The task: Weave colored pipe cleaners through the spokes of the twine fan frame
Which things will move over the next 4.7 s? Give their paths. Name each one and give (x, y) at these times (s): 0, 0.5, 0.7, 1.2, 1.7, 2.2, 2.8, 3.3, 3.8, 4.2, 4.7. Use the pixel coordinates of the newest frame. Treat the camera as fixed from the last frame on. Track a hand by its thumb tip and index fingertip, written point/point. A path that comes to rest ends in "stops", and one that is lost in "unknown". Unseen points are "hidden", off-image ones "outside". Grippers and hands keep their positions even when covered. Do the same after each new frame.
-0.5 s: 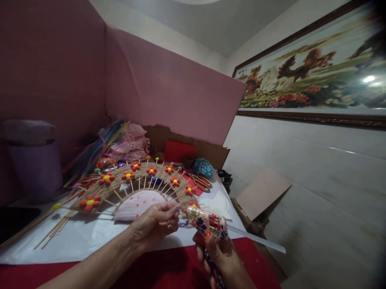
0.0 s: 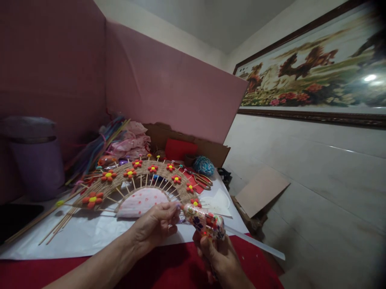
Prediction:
floral-patterned hot glue gun: (206, 222) (206, 223) (206, 223) (205, 223) (206, 223) (208, 220) (228, 204) (222, 214) (225, 218) stops
left hand: (181, 207)/(182, 208) (181, 207)/(181, 209) (181, 208)/(180, 211) (182, 209)/(181, 211) (181, 208)/(180, 212) (181, 208)/(180, 213) (182, 212)/(180, 214) (183, 211)/(180, 215) (182, 211)/(182, 214) (189, 174)/(186, 177) (200, 176)/(200, 174)
right hand: (200, 235)/(197, 247) (199, 236)/(195, 243) (199, 237)/(195, 241) (199, 235)/(194, 244) (198, 236)/(193, 242) (202, 232)/(197, 244) (236, 212)/(230, 204) (226, 209)/(220, 205) (193, 203)/(188, 207) (175, 231)/(172, 226) (159, 219)/(158, 214)

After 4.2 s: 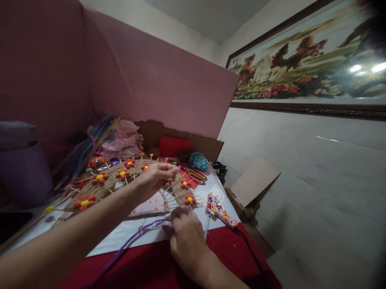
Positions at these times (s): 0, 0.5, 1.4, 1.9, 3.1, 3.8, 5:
left hand: (180, 173)/(177, 176) (194, 172)/(194, 171) (197, 176)/(198, 176) (196, 177)/(196, 177) (197, 178)/(197, 178) (198, 172)/(198, 172) (171, 208)/(174, 202)
right hand: (169, 228)/(166, 223) (153, 218)/(153, 213) (151, 214)/(153, 210) (153, 212)/(152, 210) (150, 220)/(153, 211) (153, 220)/(154, 214) (199, 183)/(192, 176)

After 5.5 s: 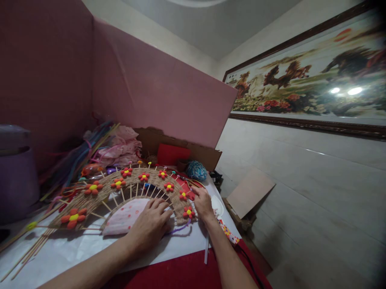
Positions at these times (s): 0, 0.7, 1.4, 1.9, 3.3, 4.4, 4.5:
right hand: (197, 194)/(191, 187) (196, 195)/(190, 187) (196, 194)/(189, 187) (196, 195)/(188, 187) (196, 195)/(191, 185) (201, 191)/(199, 187) (203, 191)/(200, 186)

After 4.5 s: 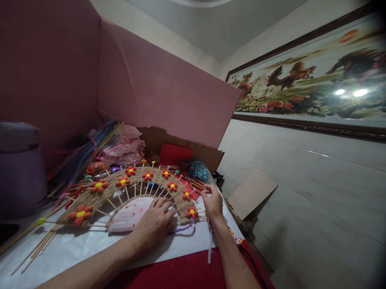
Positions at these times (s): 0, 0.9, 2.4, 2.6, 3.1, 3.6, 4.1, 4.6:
right hand: (206, 190)/(203, 186) (252, 187)/(255, 187) (199, 193)/(195, 186) (199, 194)/(193, 187) (200, 195)/(194, 188) (200, 196)/(193, 189) (206, 188)/(205, 181) (180, 203)/(181, 212)

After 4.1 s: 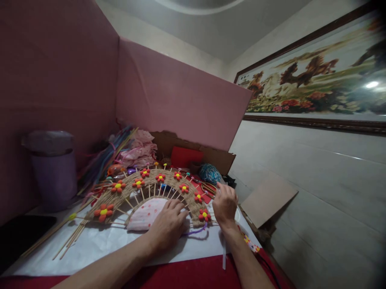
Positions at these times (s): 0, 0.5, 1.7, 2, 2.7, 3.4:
purple pipe cleaner: (192, 232) (192, 232) (167, 237) (164, 228) (155, 212) (145, 204)
left hand: (186, 222)/(188, 221) (186, 218)/(190, 216) (155, 239)/(155, 249) (160, 230)/(157, 239) (155, 216)/(152, 223) (147, 207)/(141, 216)
right hand: (218, 190)/(217, 183) (194, 204)/(194, 213) (161, 275)/(174, 284) (161, 274)/(171, 285) (165, 230)/(168, 243) (250, 202)/(245, 215)

